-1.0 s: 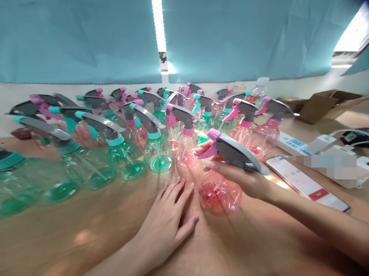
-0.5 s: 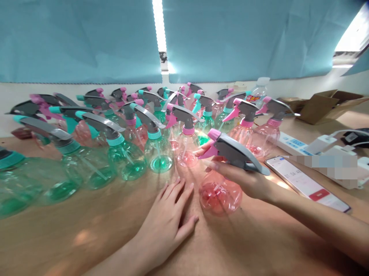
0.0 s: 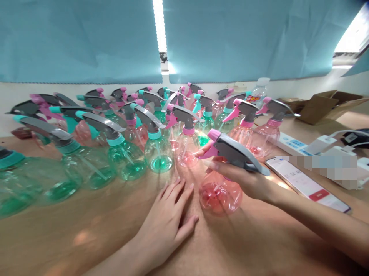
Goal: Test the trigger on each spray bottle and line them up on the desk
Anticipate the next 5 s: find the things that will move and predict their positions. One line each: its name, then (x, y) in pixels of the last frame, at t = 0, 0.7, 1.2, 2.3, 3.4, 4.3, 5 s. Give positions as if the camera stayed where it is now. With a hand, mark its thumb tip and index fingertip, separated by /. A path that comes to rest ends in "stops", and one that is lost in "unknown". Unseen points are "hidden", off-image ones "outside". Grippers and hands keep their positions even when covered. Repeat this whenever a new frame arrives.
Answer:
right hand: (211, 164)/(208, 161) (206, 166)/(214, 166) (207, 163)/(201, 149) (206, 168)/(198, 146) (205, 165)/(217, 168) (205, 165)/(197, 144) (207, 165)/(204, 131)

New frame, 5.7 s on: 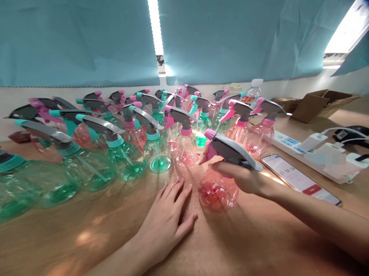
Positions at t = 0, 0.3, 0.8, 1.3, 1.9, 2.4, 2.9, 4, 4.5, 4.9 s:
pink spray bottle with grey trigger head: (223, 173) (226, 174) (226, 175) (228, 176) (223, 142) (214, 134) (212, 133) (214, 131) stops
pink spray bottle with grey trigger head: (241, 129) (241, 129) (241, 129) (241, 129) (241, 129) (241, 129) (241, 129) (239, 128) (257, 157) (249, 185)
left hand: (194, 212)/(193, 187) (194, 212)/(193, 188) (194, 211)/(193, 186) (194, 209)/(193, 186) (190, 214)/(192, 192) (195, 208)/(197, 188) (202, 201)/(203, 183) (217, 196)/(219, 183) (243, 196)/(234, 162) (256, 215)/(232, 167)
right hand: (212, 166)/(199, 159) (214, 167)/(207, 163) (203, 164)/(193, 146) (216, 185)/(219, 166) (215, 143)/(219, 135) (208, 135)/(210, 125) (205, 134)/(210, 128) (228, 128)/(240, 130) (249, 158)/(251, 147) (244, 196)/(239, 174)

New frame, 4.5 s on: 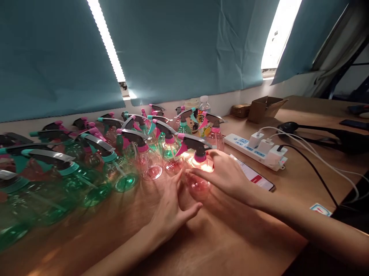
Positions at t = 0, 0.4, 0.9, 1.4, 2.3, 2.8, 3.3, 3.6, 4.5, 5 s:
pink spray bottle with grey trigger head: (199, 166) (188, 193) (152, 218) (149, 201) (153, 197) (156, 195) (162, 193) (158, 193) stops
left hand: (197, 202)/(187, 172) (203, 217)/(185, 177) (177, 255)/(162, 195) (140, 233)/(142, 209) (138, 231)/(142, 211) (139, 230)/(142, 211) stops
right hand: (190, 168)/(198, 157) (172, 204)/(176, 184) (120, 222)/(126, 209) (137, 189)/(140, 182) (141, 190)/(138, 171) (148, 193)/(141, 179) (159, 191)/(148, 184) (150, 190)/(141, 177) (155, 190)/(149, 188) (156, 190)/(138, 175)

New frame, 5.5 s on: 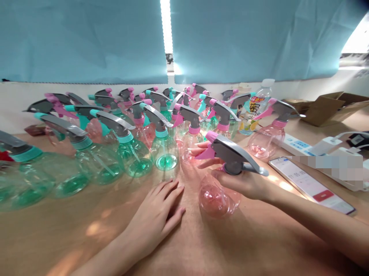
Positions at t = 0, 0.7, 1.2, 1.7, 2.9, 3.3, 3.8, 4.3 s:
right hand: (212, 173)/(200, 166) (210, 172)/(198, 158) (211, 172)/(193, 151) (211, 172)/(194, 154) (217, 177)/(192, 158) (207, 174)/(192, 147) (203, 176)/(190, 149) (205, 181)/(187, 154)

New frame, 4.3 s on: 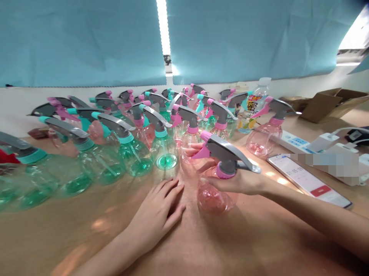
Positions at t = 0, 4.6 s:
right hand: (203, 179)/(186, 153) (212, 168)/(205, 173)

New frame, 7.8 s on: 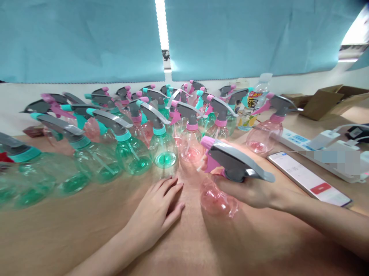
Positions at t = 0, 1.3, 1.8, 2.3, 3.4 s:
pink spray bottle with grey trigger head: (227, 180) hidden hidden (224, 166) (224, 165)

